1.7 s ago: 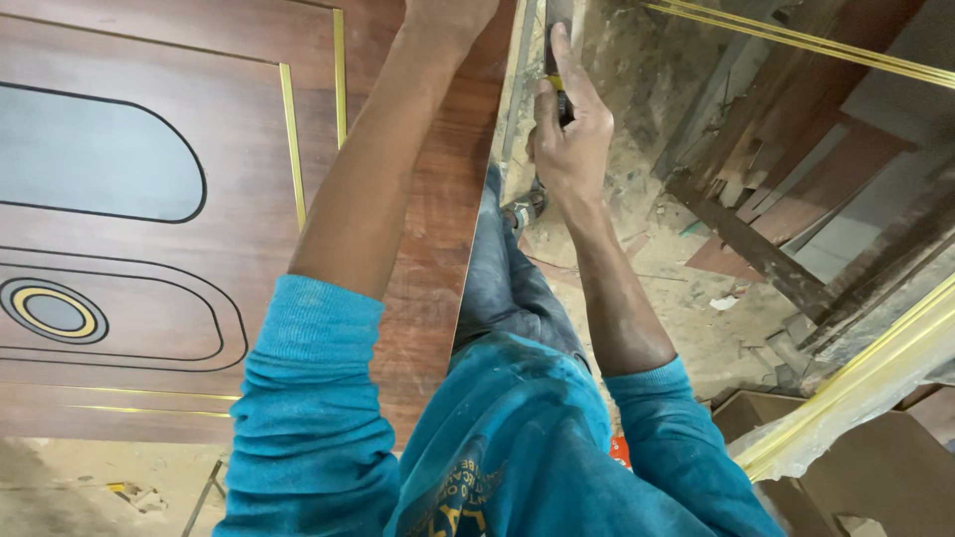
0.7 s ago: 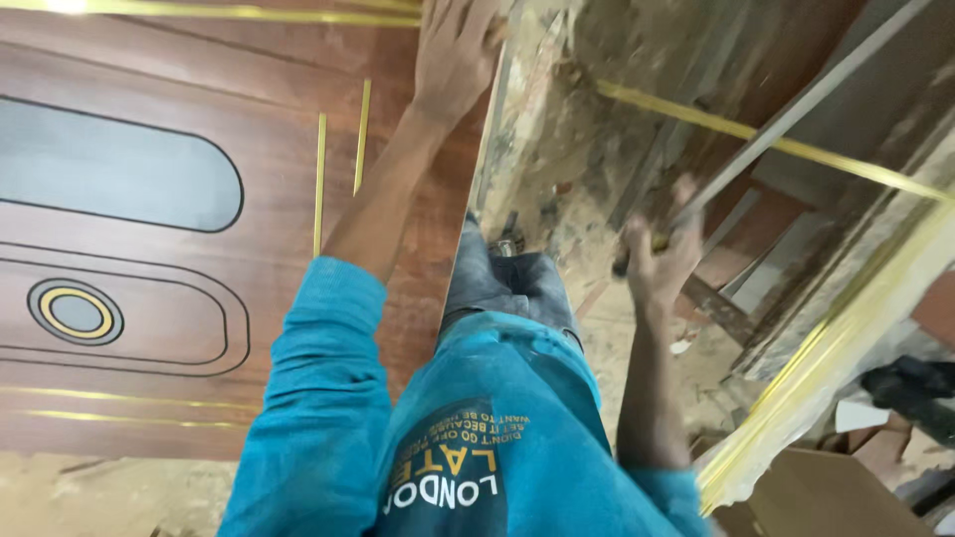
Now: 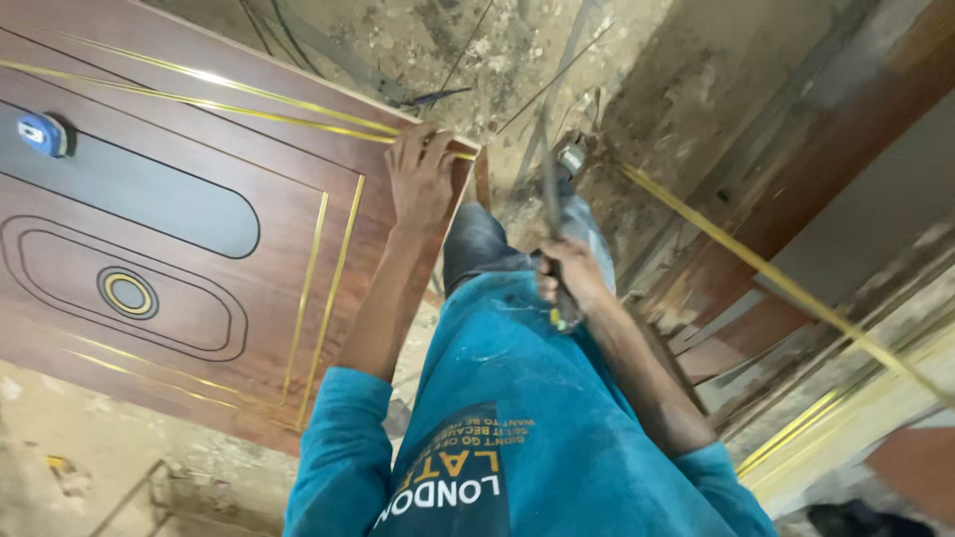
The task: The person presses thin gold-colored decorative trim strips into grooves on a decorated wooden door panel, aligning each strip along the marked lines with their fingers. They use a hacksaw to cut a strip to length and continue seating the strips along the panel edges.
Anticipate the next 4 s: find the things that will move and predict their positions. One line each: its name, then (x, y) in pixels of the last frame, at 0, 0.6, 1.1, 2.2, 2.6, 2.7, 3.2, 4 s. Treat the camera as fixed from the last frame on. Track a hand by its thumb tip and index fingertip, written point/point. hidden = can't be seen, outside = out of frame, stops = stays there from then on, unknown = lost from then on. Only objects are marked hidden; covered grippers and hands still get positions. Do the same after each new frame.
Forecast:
metal file with black and yellow handle: (551, 209) (441, 91) outside (42, 222) outside (38, 272) stops
long thin gold trim strip: (224, 107) (224, 107) (224, 107) (224, 107) (224, 107) (38, 119) (39, 112) outside
left hand: (441, 161)/(438, 142) (389, 132)/(372, 126) (362, 129)/(326, 150) (325, 193)/(317, 227) (411, 155)/(403, 171) (421, 133)/(415, 151) (413, 131)/(409, 132) (321, 181)/(323, 190)
right hand: (546, 243)/(539, 233) (504, 117)/(506, 116) outside (171, 172)/(160, 170) (167, 118)/(163, 128) (180, 86)/(183, 98) (181, 79)/(178, 77) (49, 69)/(52, 71)

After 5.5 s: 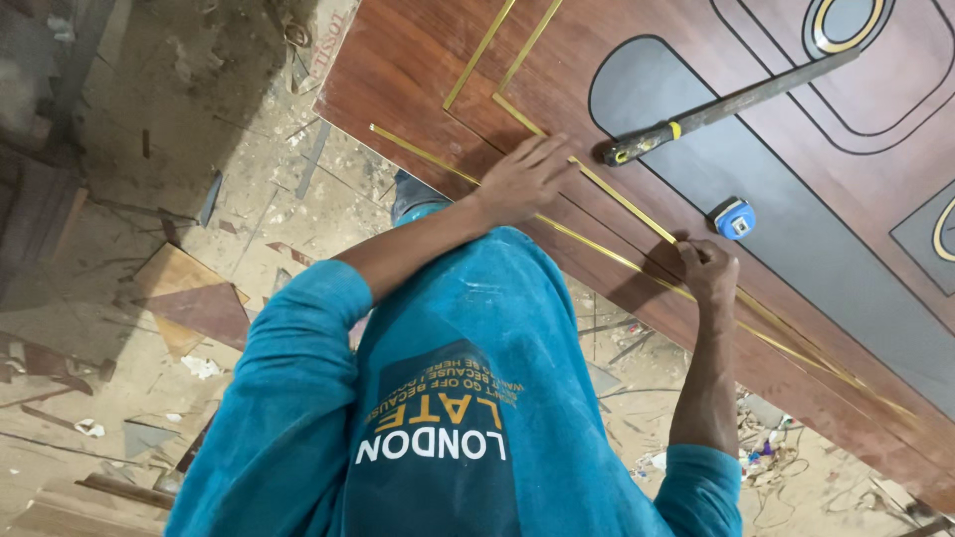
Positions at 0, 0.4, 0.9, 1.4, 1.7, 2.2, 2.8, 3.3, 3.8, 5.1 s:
long thin gold trim strip: (701, 261) (719, 268) (711, 263) (699, 267) (699, 267) (699, 267) (699, 267) (699, 267) (699, 267) (659, 245)
long thin gold trim strip: (657, 279) (657, 279) (657, 279) (666, 281) (679, 285) (677, 299) (671, 296) (661, 301) (658, 288) (629, 260)
left hand: (558, 187)/(579, 156) (536, 193)/(550, 143) (523, 189)/(538, 152) (481, 183)/(480, 177) (493, 190)/(500, 186) (514, 178)/(527, 169) (409, 100)/(418, 81) (414, 106)/(431, 85) (480, 137)/(499, 121) (493, 189)/(506, 152)
right hand: (685, 245)/(692, 242) (688, 240)/(696, 245) (635, 221)/(646, 214) (591, 246)/(598, 243) (607, 252)/(613, 245) (626, 253)/(629, 249) (584, 240)/(588, 240) (585, 247)/(593, 252) (602, 255)/(605, 259) (667, 251)/(676, 250)

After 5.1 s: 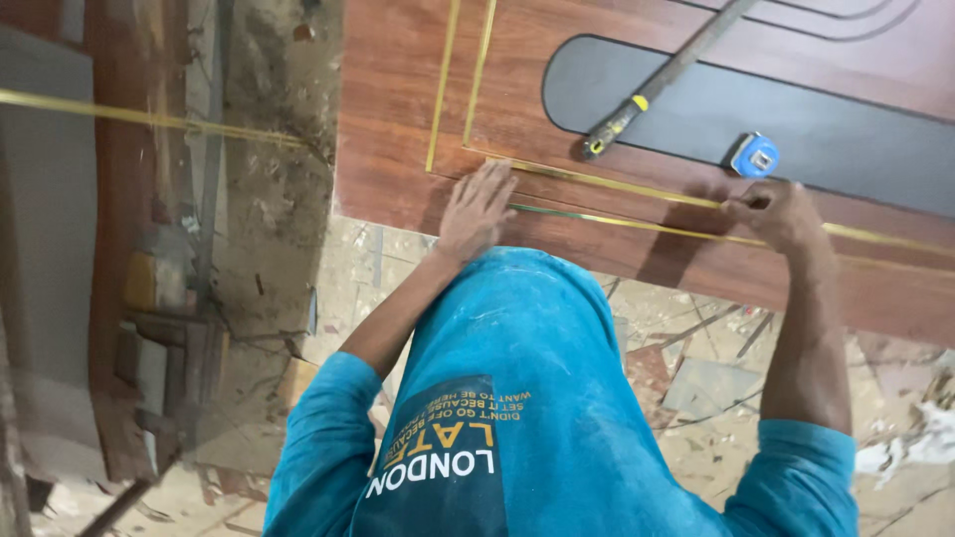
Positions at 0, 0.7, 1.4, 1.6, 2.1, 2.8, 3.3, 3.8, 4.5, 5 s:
long thin gold trim strip: (694, 234) (694, 234) (700, 233) (702, 243) (707, 236) (712, 245) (705, 233) (690, 231) stops
left hand: (513, 215)/(510, 178) (522, 204)/(501, 154) (504, 205)/(508, 188) (453, 173)/(454, 153) (432, 155)/(423, 116) (426, 174)/(433, 138) (418, 166)/(435, 135) (418, 173)/(432, 135) (427, 153)/(462, 131) (423, 167)/(460, 132)
right hand: (729, 207)/(741, 203) (692, 200)/(709, 201) (663, 228)/(667, 225) (647, 230)/(649, 223) (637, 221)/(640, 216) (629, 224)/(647, 226) (571, 211)/(585, 175) (542, 207)/(552, 168) stops

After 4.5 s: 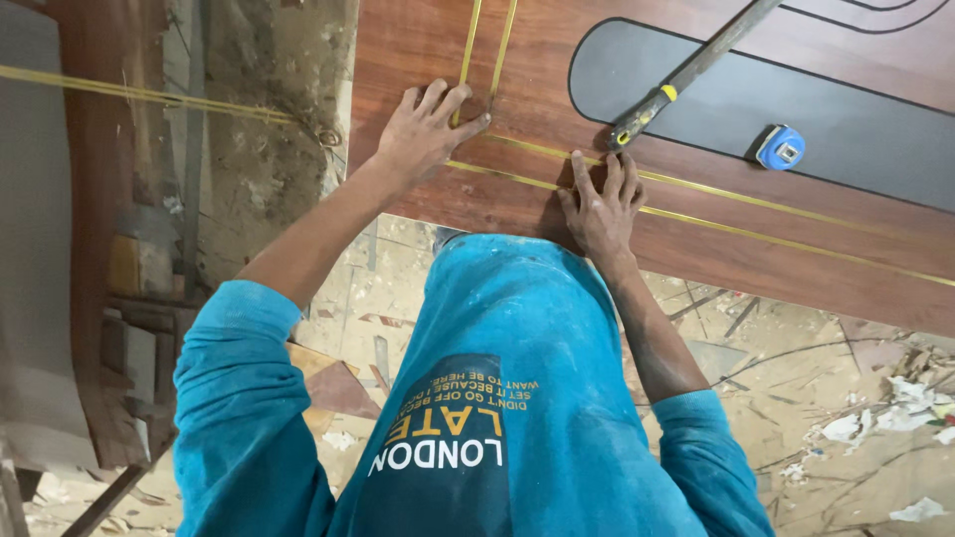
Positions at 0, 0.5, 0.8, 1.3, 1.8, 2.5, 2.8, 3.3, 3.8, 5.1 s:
metal file with black and yellow handle: (697, 66) (697, 66) (697, 66) (697, 66) (697, 66) (697, 66) (755, 27) outside outside outside
long thin gold trim strip: (701, 224) (701, 224) (701, 224) (701, 224) (701, 224) (701, 224) (701, 224) (701, 224) (701, 224) (852, 281)
left hand: (450, 139)/(486, 117) (444, 152)/(484, 118) (445, 156)/(485, 118) (436, 156)/(465, 111) (439, 161)/(456, 126) (479, 138)/(501, 112) (617, 111)/(604, 67) (827, 91)/(815, 67) outside outside
right hand: (562, 195)/(576, 156) (562, 190)/(574, 154) (561, 191)/(576, 154) (561, 191)/(576, 153) (563, 193)/(576, 155) (593, 211)/(616, 187) (669, 256)/(682, 245) (861, 376)/(864, 360) outside outside

